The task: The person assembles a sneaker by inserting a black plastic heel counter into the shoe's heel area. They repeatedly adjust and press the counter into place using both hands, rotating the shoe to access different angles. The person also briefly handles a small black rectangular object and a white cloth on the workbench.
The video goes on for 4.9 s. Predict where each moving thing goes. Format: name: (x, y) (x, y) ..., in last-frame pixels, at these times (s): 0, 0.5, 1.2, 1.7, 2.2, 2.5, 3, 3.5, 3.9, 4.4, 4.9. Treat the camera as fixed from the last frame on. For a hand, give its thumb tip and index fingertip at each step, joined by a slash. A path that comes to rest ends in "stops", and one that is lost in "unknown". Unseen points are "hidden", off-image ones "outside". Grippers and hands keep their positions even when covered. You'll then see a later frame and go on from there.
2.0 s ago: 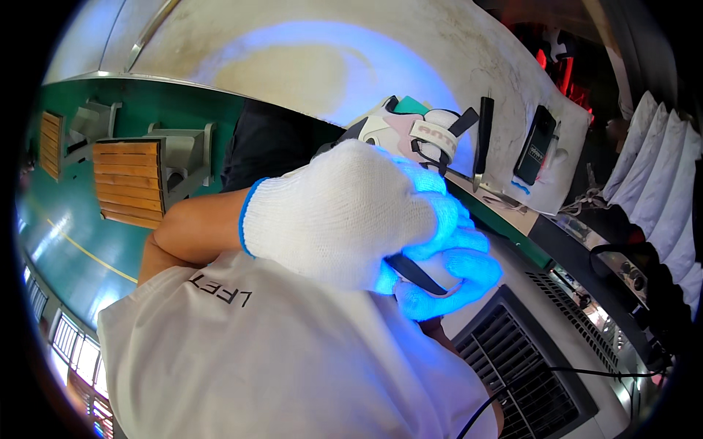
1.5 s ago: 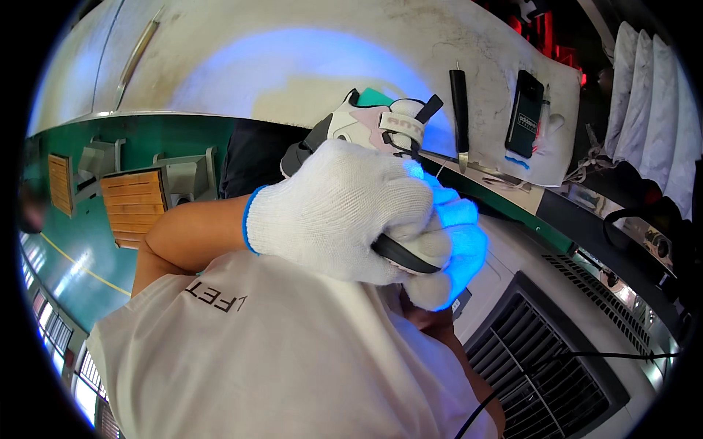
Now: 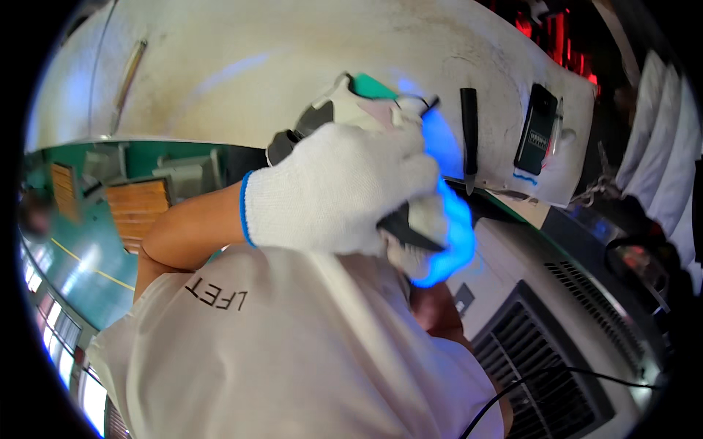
white, pink and black sneaker on a green last: (368, 143) (356, 132) (363, 136) (347, 137) (346, 83) (400, 97) (424, 132) (412, 188) (412, 188) (461, 213) (494, 196)
left hand: (379, 229)/(418, 186) (304, 179)/(301, 137) (357, 174)/(349, 126) (315, 106)/(335, 60) (283, 136)/(319, 40) (346, 158)/(344, 50) (364, 176)/(363, 66) (336, 217)/(362, 103) (354, 223)/(412, 117) (382, 228)/(428, 163) (418, 205)/(451, 150)
right hand: (370, 237)/(404, 189) (375, 188)/(406, 137) (376, 184)/(395, 118) (414, 126)/(441, 96) (441, 20)/(379, 23) (492, 96)/(449, 21) (492, 234)/(516, 45) (439, 286)/(482, 127) (406, 279)/(442, 118) (456, 305)/(507, 135) (535, 255)/(544, 104)

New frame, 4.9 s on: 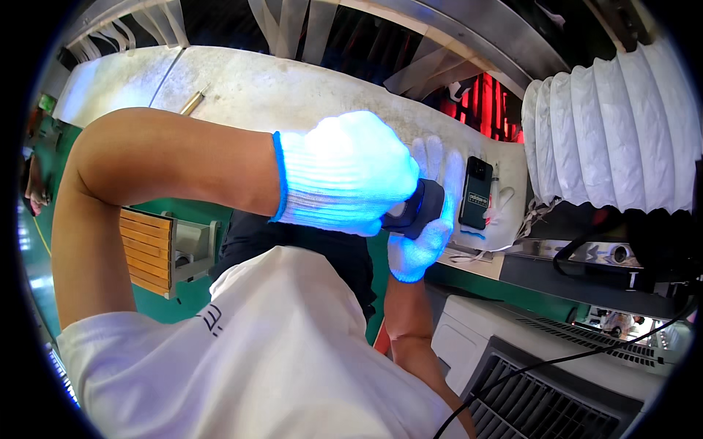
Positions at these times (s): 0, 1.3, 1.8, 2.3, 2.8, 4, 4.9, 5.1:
white, pink and black sneaker on a green last: (415, 206) (337, 204) (286, 191) (283, 182) (271, 191) (265, 192) (269, 181) (267, 180)
black-handled knife tool: (416, 190) (416, 190) (397, 172) (342, 167) (320, 169) (304, 175) (309, 158) (309, 158)
left hand: (365, 214)/(386, 181) (312, 251)/(330, 160) (260, 239)/(271, 143) (271, 237)/(278, 139) (278, 232)/(276, 152) (269, 234)/(264, 163) (263, 223)/(256, 146) (263, 223)/(255, 143)
right hand: (444, 227)/(450, 153) (367, 253)/(406, 196) (388, 165)/(395, 158) (400, 121)/(359, 142) (393, 129)/(342, 148) (346, 118)/(313, 157) (329, 98)/(302, 130) (315, 95)/(295, 131)

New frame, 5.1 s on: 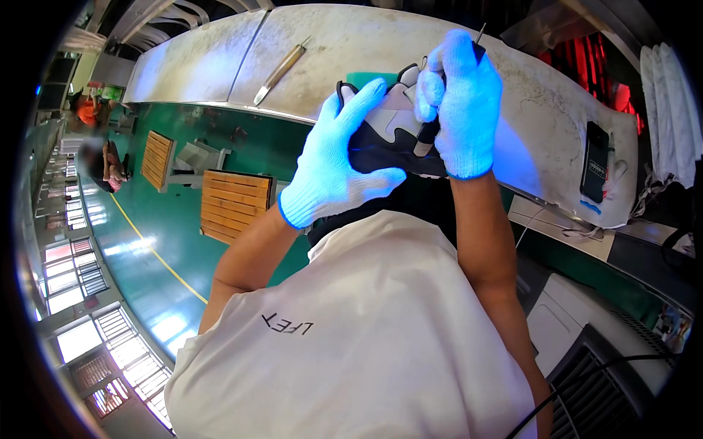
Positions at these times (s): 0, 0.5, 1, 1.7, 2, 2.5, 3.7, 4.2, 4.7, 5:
white, pink and black sneaker on a green last: (395, 126) (398, 130) (419, 117) (463, 127) (500, 124) (442, 122) (455, 122) (445, 126) (455, 124) (447, 123)
black-handled knife tool: (448, 101) (483, 138) (451, 141) (537, 158) (527, 140) (506, 109) (507, 120) (490, 105) (512, 114) (504, 106)
left hand: (389, 174)/(380, 85) (388, 162)/(360, 75) (417, 154)/(390, 68) (465, 147)/(484, 100) (491, 155)/(508, 109) (409, 154)/(433, 68) (449, 156)/(468, 70) (453, 155)/(467, 80) (456, 155)/(469, 80) (453, 162)/(469, 84)
right hand: (456, 31)/(432, 70) (533, 99)/(515, 111) (438, 153)/(462, 123) (527, 125)/(522, 122) (514, 108)/(509, 113) (466, 95)/(474, 101) (565, 87)/(532, 84) (541, 56)/(508, 67) (573, 80)/(529, 85) (520, 51)/(501, 71)

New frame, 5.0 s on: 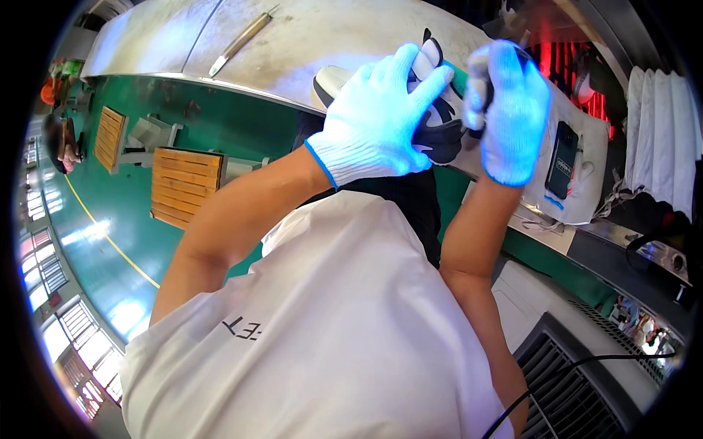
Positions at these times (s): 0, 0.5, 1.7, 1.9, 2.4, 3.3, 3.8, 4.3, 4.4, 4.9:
white, pink and black sneaker on a green last: (417, 108) (411, 117) (409, 122) (412, 117) (387, 134) (381, 160) (372, 167) (378, 154) (375, 153) (381, 153)
black-handled knife tool: (483, 97) (472, 152) (467, 151) (473, 144) (478, 162) (456, 115) (464, 97) (505, 155) (493, 149) (452, 111)
left hand: (419, 148)/(447, 69) (413, 157)/(444, 95) (418, 161)/(404, 56) (427, 156)/(407, 46) (401, 169)/(368, 69) (372, 174)/(374, 163) (364, 175)/(364, 158) (380, 166)/(378, 150) (385, 180)/(390, 152) (404, 177)/(401, 145)
right hand: (510, 44)/(484, 61) (422, 161)/(450, 113) (479, 103)/(459, 114) (477, 106)/(463, 116) (484, 116)/(466, 122) (426, 92)/(415, 106) (426, 64)/(423, 79) (522, 115)/(503, 123) (505, 109)/(492, 121) (448, 64)/(444, 84)

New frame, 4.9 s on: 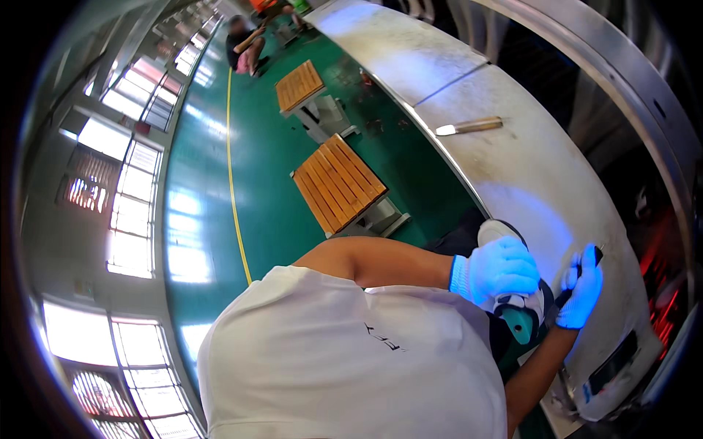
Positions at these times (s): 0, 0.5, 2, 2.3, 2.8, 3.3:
white, pink and black sneaker on a green last: (516, 283) (570, 260) (554, 257) hidden hidden hidden
black-handled knife tool: (573, 283) (587, 311) (606, 333) stops
left hand: (517, 310)/(532, 287) (567, 282)/(585, 226) (529, 264)/(568, 224) (529, 224)/(541, 187) (534, 236)/(540, 212) (532, 234)/(539, 211)
right hand: (592, 244)/(581, 259) (613, 286)/(605, 290) (563, 279)/(572, 260) unknown

